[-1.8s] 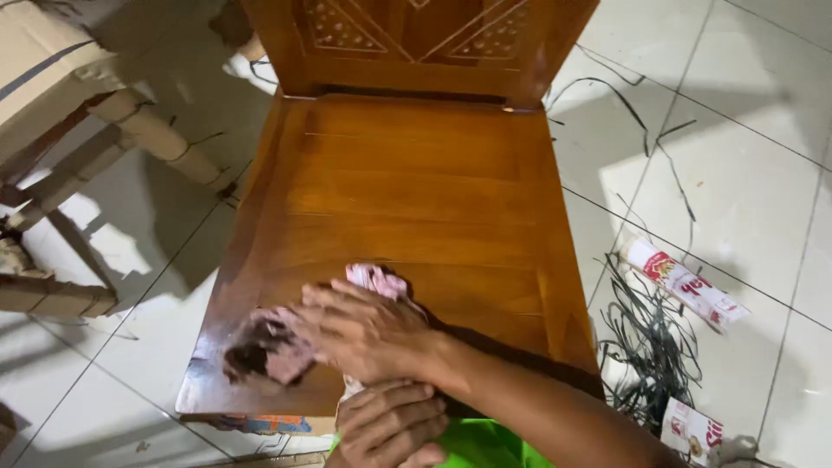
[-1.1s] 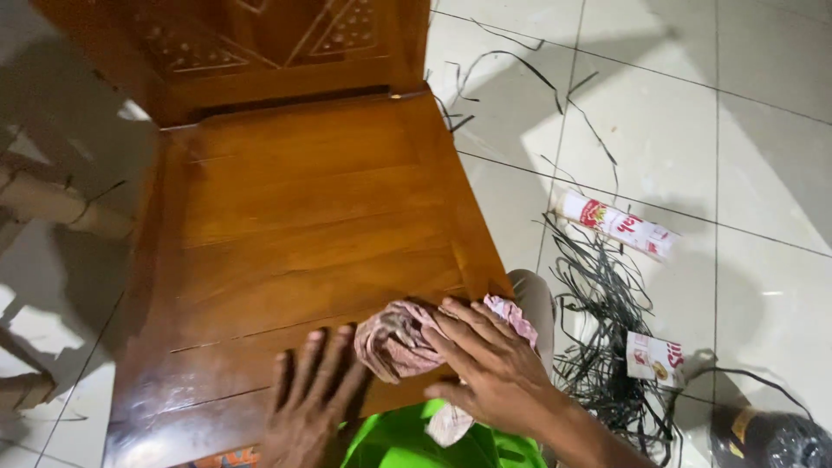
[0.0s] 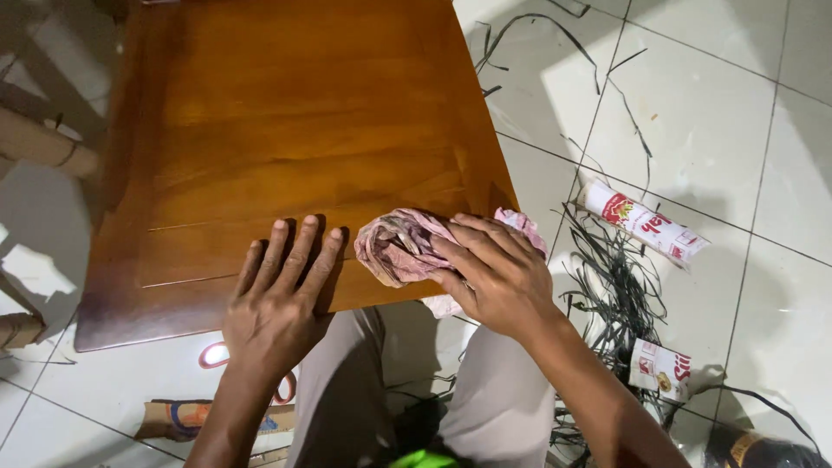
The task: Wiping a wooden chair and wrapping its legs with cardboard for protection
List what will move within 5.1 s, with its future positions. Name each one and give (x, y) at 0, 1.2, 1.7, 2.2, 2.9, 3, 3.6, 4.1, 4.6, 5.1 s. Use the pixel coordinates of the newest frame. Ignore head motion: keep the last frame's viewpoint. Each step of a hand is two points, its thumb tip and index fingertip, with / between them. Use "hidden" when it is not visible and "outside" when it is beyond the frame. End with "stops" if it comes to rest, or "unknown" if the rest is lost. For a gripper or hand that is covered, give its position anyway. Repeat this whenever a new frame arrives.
pink wiping cloth: (435, 250) (497, 276) (477, 293) (276, 315) (153, 371) (151, 345) (141, 340) (214, 330) (270, 291) (301, 297)
left hand: (324, 270)/(342, 231) (343, 277)/(353, 255) (319, 323)/(346, 271) (138, 322)/(168, 268) (253, 264)/(259, 247) (259, 259)/(265, 247) (244, 266)/(264, 257) (264, 261)/(278, 253) (230, 288)/(239, 265) (203, 285)/(236, 281)
right hand: (432, 273)/(434, 245) (459, 271)/(487, 264) (443, 280)/(464, 272) (272, 302)/(265, 300) (155, 368)/(162, 360) (163, 357)/(166, 351) (165, 342)/(159, 331) (216, 337)/(217, 332) (293, 276)/(303, 258) (310, 297)/(309, 300)

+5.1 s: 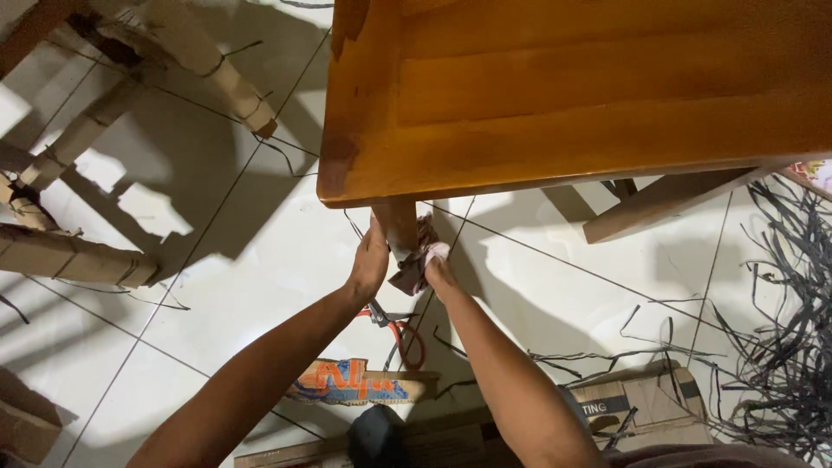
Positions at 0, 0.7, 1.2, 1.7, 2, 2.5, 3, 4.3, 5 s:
pink wiping cloth: (419, 264) (402, 252) (400, 233) (400, 249) (398, 234) (424, 280) (525, 285) outside outside
left hand: (378, 205)/(390, 219) (374, 256)/(376, 239) (359, 219)/(358, 170) (370, 229)/(383, 220) (369, 221)/(379, 199) (434, 308)/(438, 313) (502, 273)/(504, 279) (686, 402)/(675, 406) (699, 444)/(681, 445)
right hand: (429, 265)/(428, 268) (431, 254)/(435, 246) (416, 255)/(419, 230) (406, 260)/(410, 258) (396, 250)/(415, 231) (422, 270)/(426, 282) (513, 257)/(531, 251) outside outside

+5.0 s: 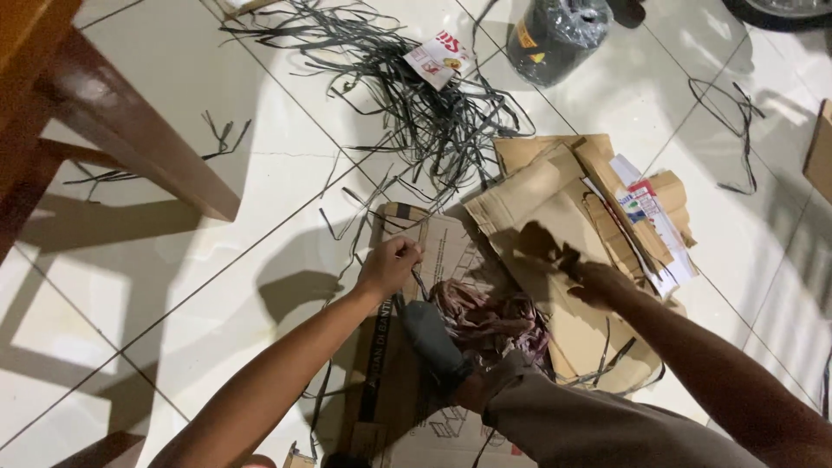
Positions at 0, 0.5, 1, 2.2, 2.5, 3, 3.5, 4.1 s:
creased brown cardboard piece: (539, 221) (469, 178) (290, 290) (166, 410) outside outside outside outside
left hand: (422, 251)/(423, 259) (377, 221)/(378, 209) (330, 295)/(317, 268) (180, 454)/(167, 454) outside outside outside outside
right hand: (574, 295)/(574, 276) (481, 163)/(474, 147) (260, 243)/(296, 263) (227, 354)/(203, 342) outside/(141, 438) outside/(21, 463) outside/(43, 437) outside

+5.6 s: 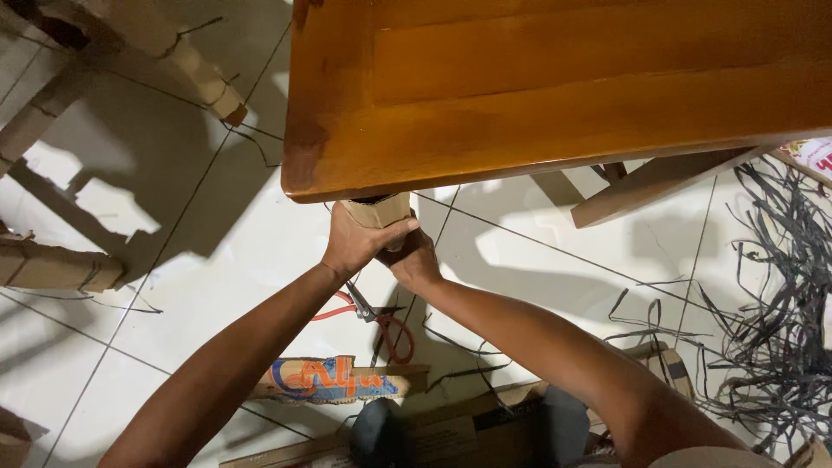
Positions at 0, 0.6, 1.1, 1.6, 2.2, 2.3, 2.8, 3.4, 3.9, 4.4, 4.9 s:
varnished wooden chair: (539, 58) (539, 58) (573, 102) (634, 66) stops
creased brown cardboard piece: (383, 218) (382, 220) (456, 231) (461, 229) (464, 231) (462, 230) (459, 233) (455, 256) (461, 246) (458, 236) (460, 239)
black plastic string: (528, 344) (528, 344) (528, 344) (528, 344) (582, 268) (593, 242) (600, 270) (570, 269) (567, 254) (527, 263) (540, 251)
left hand: (416, 230)/(394, 197) (410, 234)/(394, 204) (484, 233)/(469, 205) (486, 231)/(478, 204) (489, 231)/(481, 205) (487, 231)/(478, 202) (478, 241)/(466, 209) (441, 247)/(460, 230) (488, 242)/(475, 210) (484, 236)/(472, 198) (487, 237)/(476, 189)
right hand: (374, 248)/(392, 228) (374, 249)/(394, 205) (442, 252)/(442, 233) (565, 319)/(565, 313) (616, 253)/(613, 240) (630, 238)/(630, 234) (626, 290)/(634, 293) (535, 222)/(538, 225) (551, 216)/(545, 219) (491, 207)/(498, 211) (438, 250)/(445, 231)

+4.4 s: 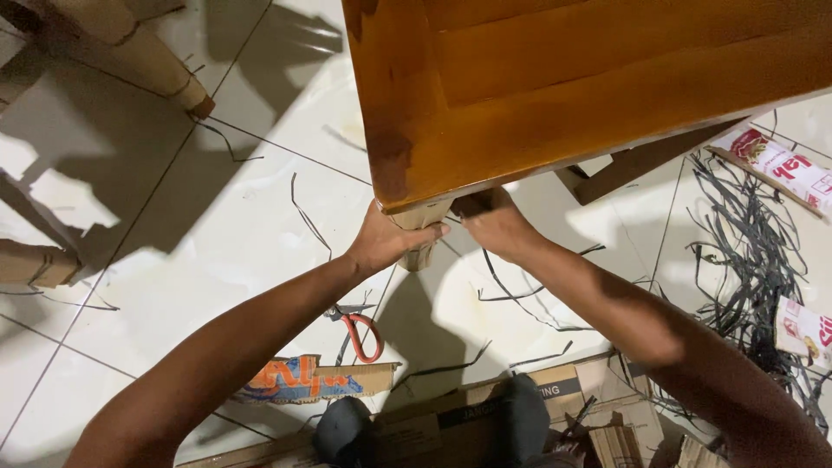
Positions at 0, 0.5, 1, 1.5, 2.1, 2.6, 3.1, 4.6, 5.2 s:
black plastic string: (491, 260) (500, 248) (470, 250) (405, 229) (405, 241) (448, 238) (451, 256) (433, 266) (426, 260)
left hand: (446, 232)/(435, 194) (446, 232)/(437, 185) (435, 243)/(421, 195) (364, 204)/(373, 189) (388, 220)/(398, 232) (398, 230)/(402, 242) (419, 234)/(419, 250) (432, 268)/(427, 243) (407, 245)/(417, 246)
right hand: (458, 204)/(465, 208) (393, 244)/(406, 226) (400, 228)/(397, 205) (407, 234)/(396, 182) (414, 228)/(464, 219) (445, 226)/(453, 242) (432, 288)/(429, 289) (422, 234)/(417, 239) (437, 246)/(436, 259)

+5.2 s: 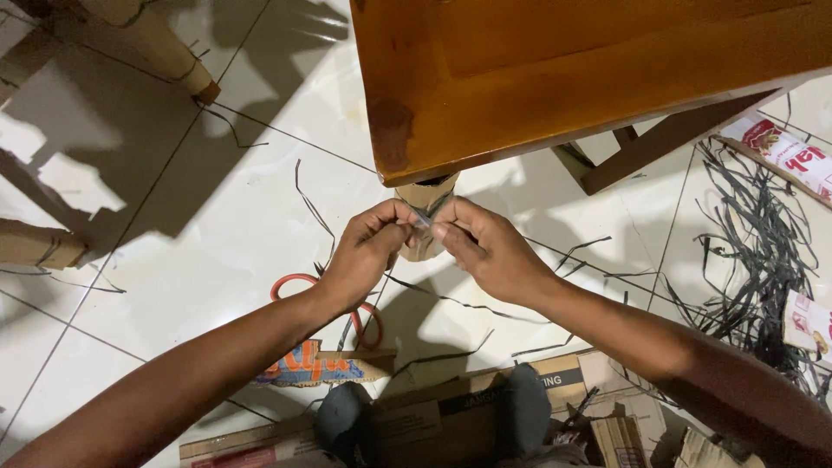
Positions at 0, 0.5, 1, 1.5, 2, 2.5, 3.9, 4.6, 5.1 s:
left hand: (409, 227)/(420, 228) (418, 212)/(410, 229) (415, 214)/(413, 230) (418, 221)/(418, 233) (423, 221)/(417, 239) (428, 223)/(425, 243) (407, 216)/(403, 241) (404, 209)/(399, 247) (406, 196)/(402, 240)
right hand: (439, 228)/(438, 240) (442, 240)/(438, 249) (438, 212)/(441, 217) (432, 216)/(440, 217) (431, 214)/(448, 200) (430, 221)/(449, 202) (466, 236)/(450, 244) (478, 222)/(467, 231) (465, 232)/(449, 234)

